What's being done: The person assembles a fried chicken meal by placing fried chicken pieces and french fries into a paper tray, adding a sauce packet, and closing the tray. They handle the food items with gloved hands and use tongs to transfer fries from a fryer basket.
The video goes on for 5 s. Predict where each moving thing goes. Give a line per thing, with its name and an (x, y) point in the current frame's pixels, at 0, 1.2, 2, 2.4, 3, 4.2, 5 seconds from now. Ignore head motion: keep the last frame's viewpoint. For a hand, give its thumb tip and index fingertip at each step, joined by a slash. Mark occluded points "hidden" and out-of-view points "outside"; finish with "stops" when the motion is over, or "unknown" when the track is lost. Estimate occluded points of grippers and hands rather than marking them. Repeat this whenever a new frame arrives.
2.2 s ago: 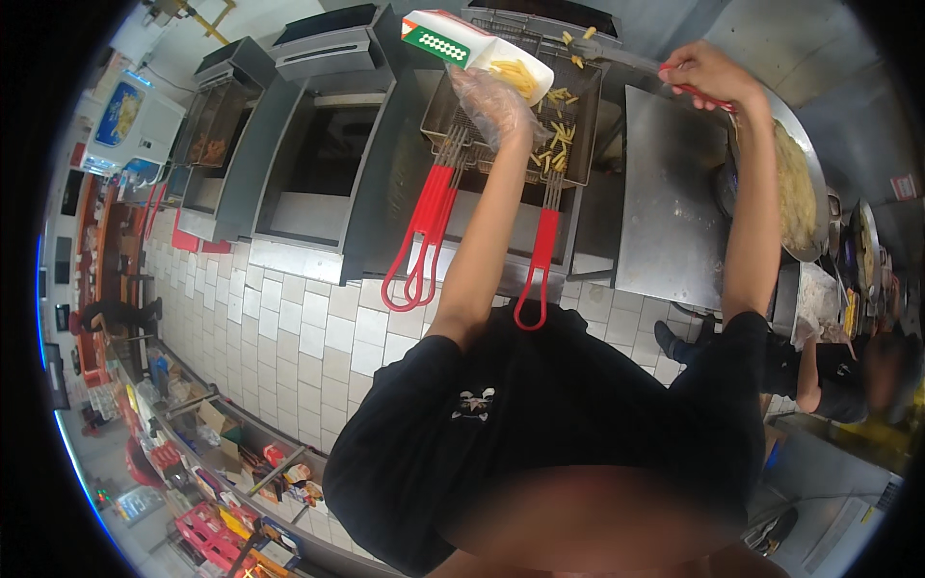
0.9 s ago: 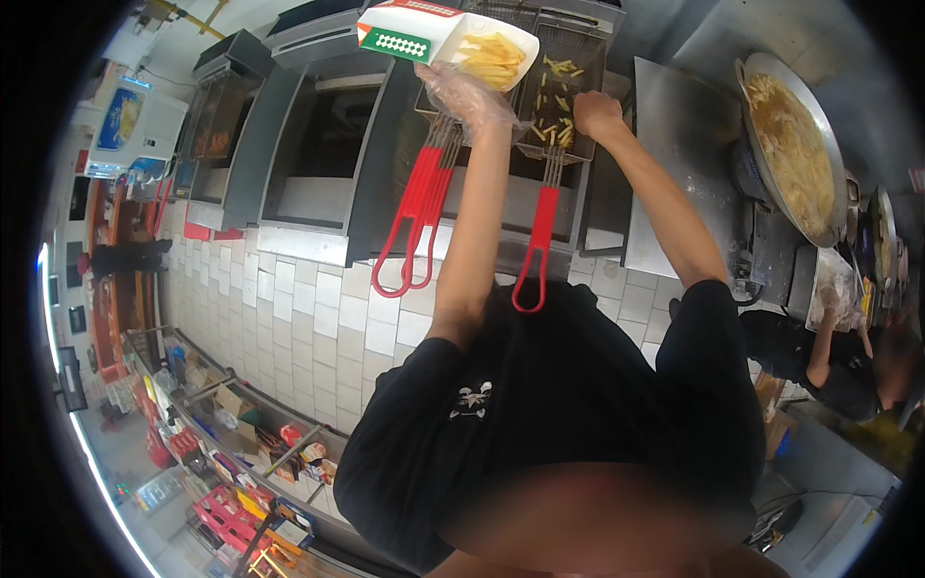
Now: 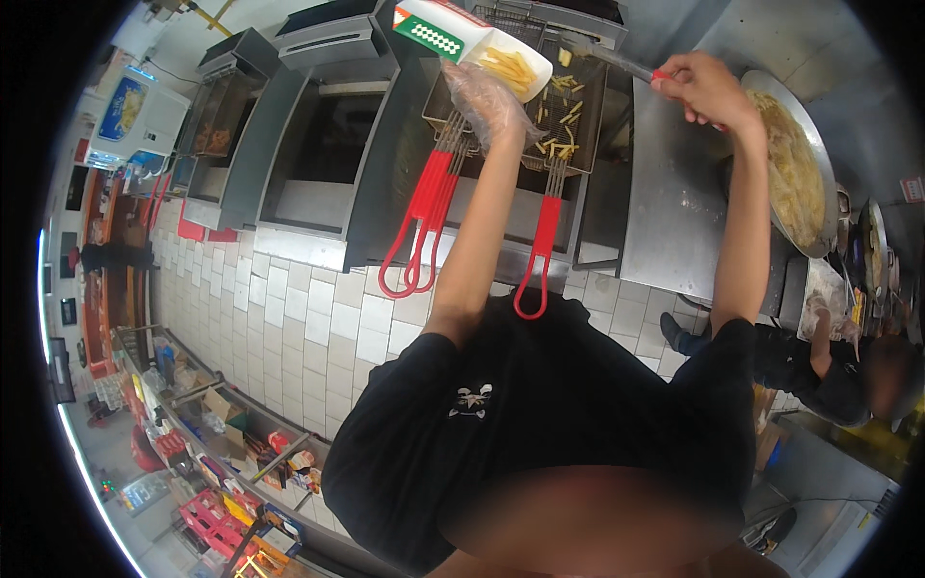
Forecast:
white, green and red paper clamshell box with fries: (477, 46) (465, 54) (465, 45) (470, 47) (462, 50) (463, 52) (506, 47)
metal tongs with red handles: (636, 68) (588, 83) (635, 30) (631, 25) (589, 100) (582, 92) (621, 54)
left hand: (458, 62)/(464, 50) (449, 72)/(440, 62) (452, 66)/(440, 54) (453, 63)/(449, 54) (446, 69)/(433, 60) (446, 70)/(434, 55) (484, 57)/(477, 45)
right hand: (653, 84)/(660, 86) (590, 80)/(592, 83) (659, 34)/(657, 23) (660, 39)/(666, 27) (595, 94)/(596, 95) (592, 93)/(591, 92) (673, 62)/(676, 45)

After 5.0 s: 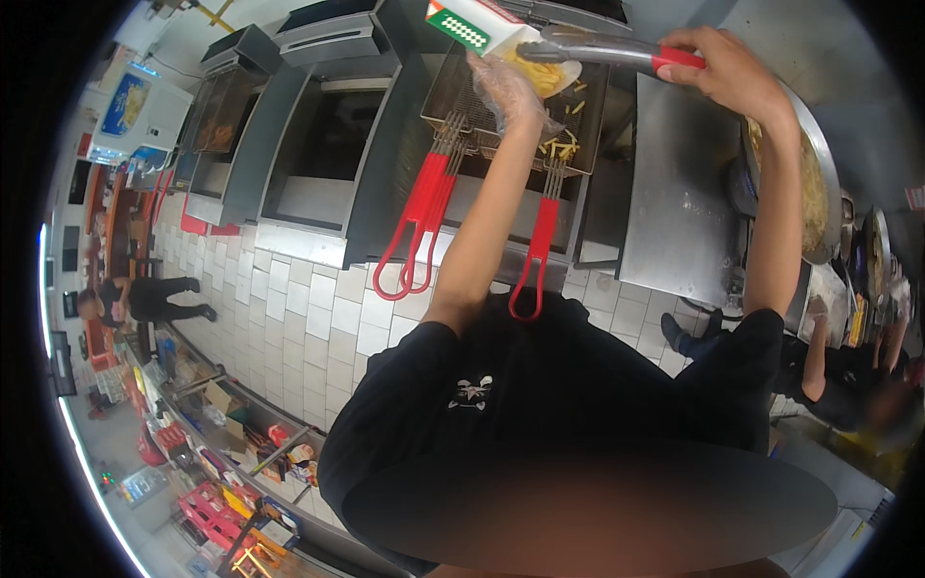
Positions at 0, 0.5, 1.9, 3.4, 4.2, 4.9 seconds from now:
white, green and red paper clamshell box with fries: (506, 46) (473, 56) (485, 60) (481, 67) (470, 57) (492, 65)
metal tongs with red handles: (622, 55) (608, 131) (654, 53) (597, 130) (652, 62) (578, 105)
left hand: (484, 57)/(477, 44) (455, 73)/(439, 64) (469, 70)/(457, 56) (456, 81)/(448, 72) (450, 74)/(440, 65) (469, 75)/(456, 69)
right hand: (675, 64)/(678, 46) (618, 126)/(618, 121) (702, 63)/(693, 47) (611, 127)/(611, 127) (680, 69)/(682, 50) (592, 110)/(586, 98)

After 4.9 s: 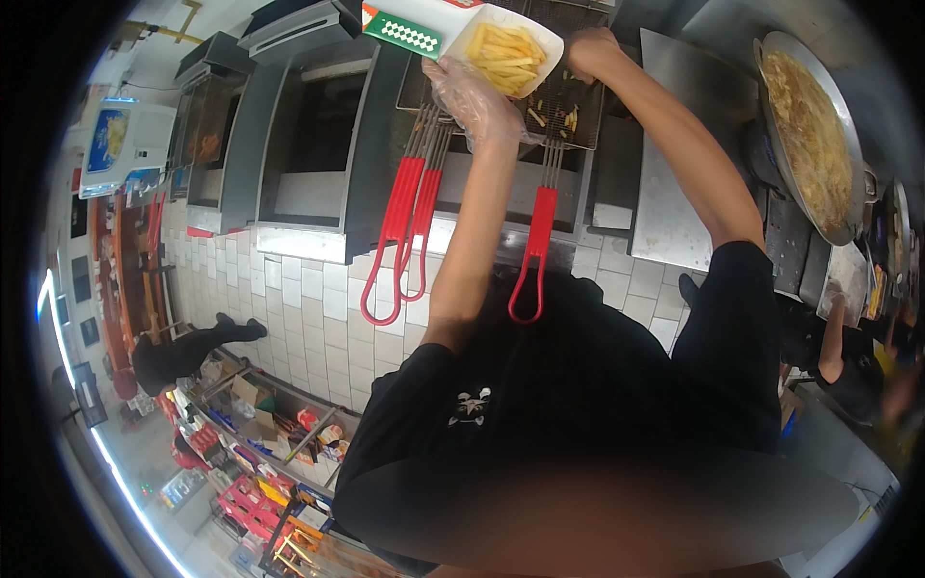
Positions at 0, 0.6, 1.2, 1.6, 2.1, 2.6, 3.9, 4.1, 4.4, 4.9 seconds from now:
white, green and red paper clamshell box with fries: (467, 40) (455, 41) (435, 30) (461, 33) (446, 32) (445, 35) (435, 43) (441, 40) stops
metal tongs with red handles: (575, 69) (577, 76) (649, 49) outside (581, 43) (606, 31) (583, 25) (584, 26) (581, 24) (592, 27)
left hand: (440, 56)/(427, 49) (429, 59)/(415, 55) (418, 53)/(404, 46) (440, 52)/(427, 42) (422, 56)/(413, 46) (429, 58)/(419, 45) (419, 67)/(405, 56) (421, 64)/(410, 53) stops
right hand: (591, 74)/(583, 61) (591, 84)/(582, 71) (690, 49)/(697, 53) (693, 3)/(696, 0) (589, 41)/(591, 43) (640, 14)/(638, 12) (593, 13)/(598, 16) (591, 12)/(598, 15) (586, 11)/(595, 14) (608, 10)/(615, 11)

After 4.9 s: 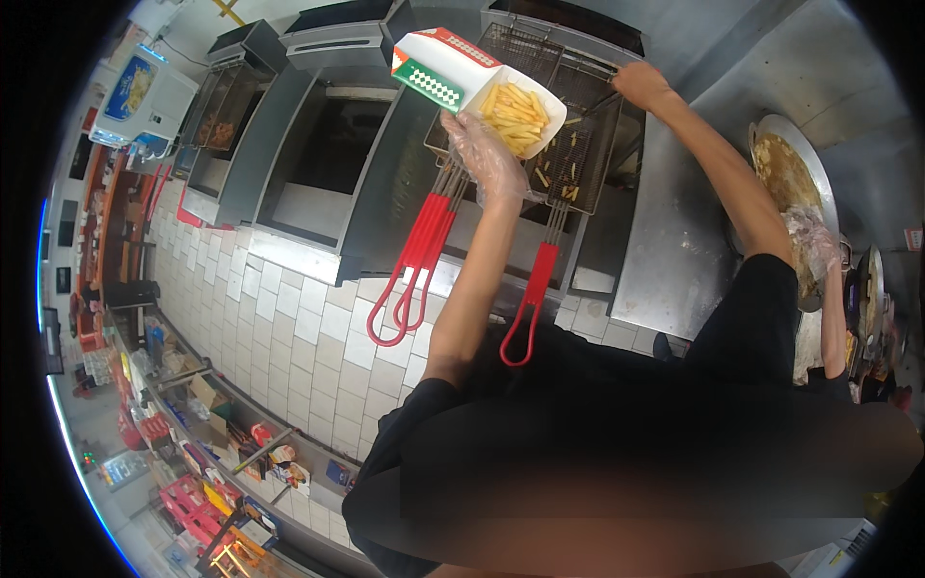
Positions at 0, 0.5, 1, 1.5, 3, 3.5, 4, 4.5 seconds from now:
white, green and red paper clamshell box with fries: (481, 92) (510, 82) (482, 83) (479, 93) (482, 89) (484, 90) (498, 93) (485, 100)
metal tongs with red handles: (607, 100) (642, 59) (598, 103) (587, 94) (579, 181) (631, 143) (678, 88) (583, 163)
left hand: (461, 113)/(452, 97) (493, 95)/(481, 78) (459, 99)/(446, 83) (460, 111)/(447, 95) (462, 107)/(445, 96) (467, 104)/(451, 90) (480, 106)/(468, 89) (468, 111)/(455, 94)
right hand: (624, 86)/(630, 87) (712, 70)/(698, 52) (610, 95)/(613, 94) (594, 81)/(601, 82) (594, 179)/(595, 173) (672, 155)/(670, 142) (731, 119)/(728, 90) (597, 162)/(601, 162)

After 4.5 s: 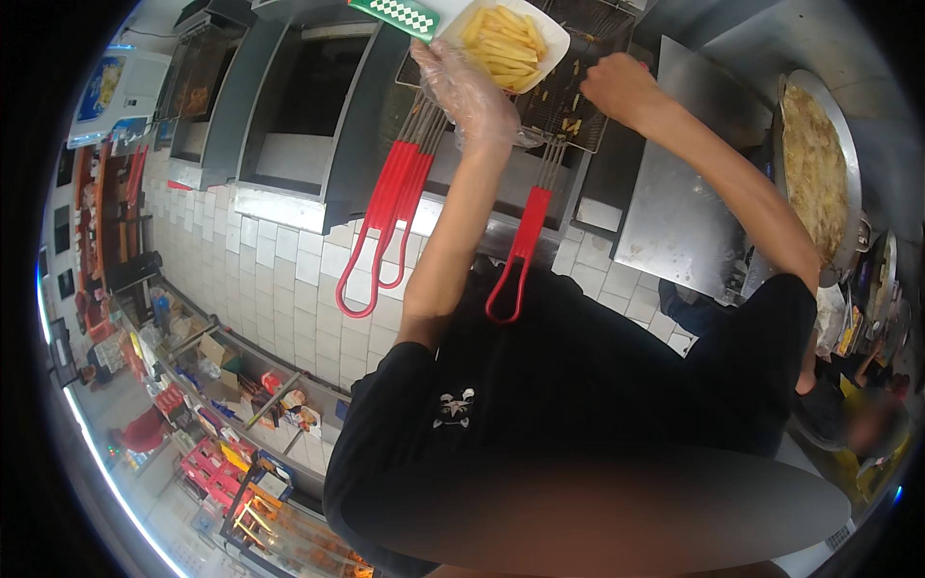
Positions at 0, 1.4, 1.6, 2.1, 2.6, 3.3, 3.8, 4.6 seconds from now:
white, green and red paper clamshell box with fries: (461, 26) (476, 24) (492, 27) (521, 30) (541, 39) (529, 34) stops
metal tongs with red handles: (585, 94) (702, 1) (666, 17) (634, 31) (587, 12) (570, 9) (556, 5) (562, 6)
left hand: (438, 40)/(425, 22) (448, 42)/(436, 25) (460, 45)/(450, 28) (486, 42)/(485, 21) (519, 49)/(515, 29) (504, 51)/(497, 32) (494, 51)/(487, 36) (503, 53)/(499, 32)
right hand: (602, 93)/(606, 94) (784, 26)/outside (782, 57)/(761, 15) (627, 92)/(635, 90) (614, 101)/(624, 96) (602, 87)/(608, 81) (598, 80)/(608, 74) (603, 78)/(610, 76)

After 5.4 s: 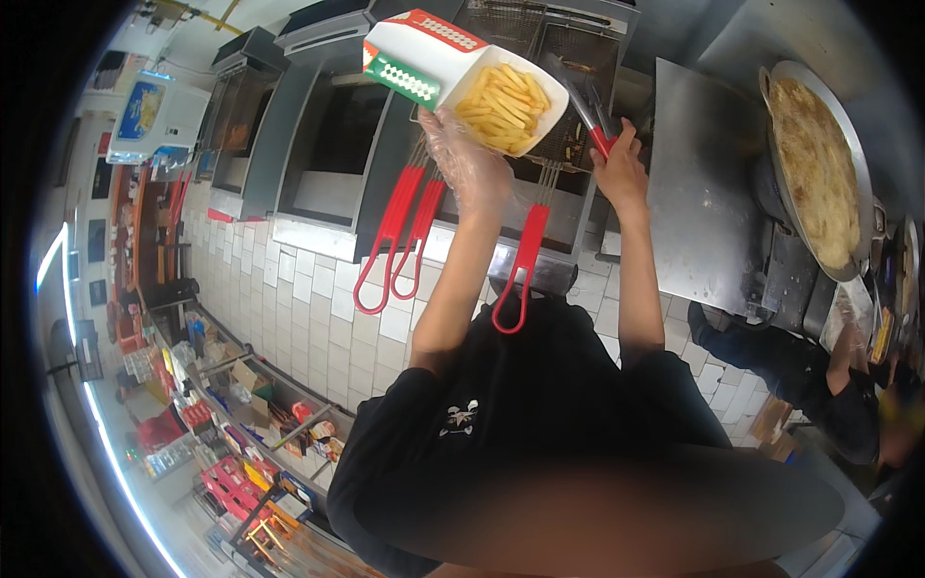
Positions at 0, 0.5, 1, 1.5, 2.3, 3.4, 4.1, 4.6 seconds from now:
white, green and red paper clamshell box with fries: (465, 84) (473, 109) (252, 288) (288, 423) (279, 471) (234, 442) stops
metal tongs with red handles: (593, 118) (587, 127) (411, 324) hidden hidden hidden hidden hidden
left hand: (439, 108)/(429, 93) (435, 131)/(430, 114) (247, 375)/(250, 322) (313, 460)/(311, 439) (283, 487)/(277, 494) (235, 442)/(230, 441) stops
right hand: (591, 148)/(623, 123) (586, 139)/(604, 108) (299, 305)/(294, 259) (273, 402)/(275, 385) (261, 456)/(274, 452) (236, 450)/(239, 446) (226, 413)/(227, 410) (225, 405)/(227, 406)

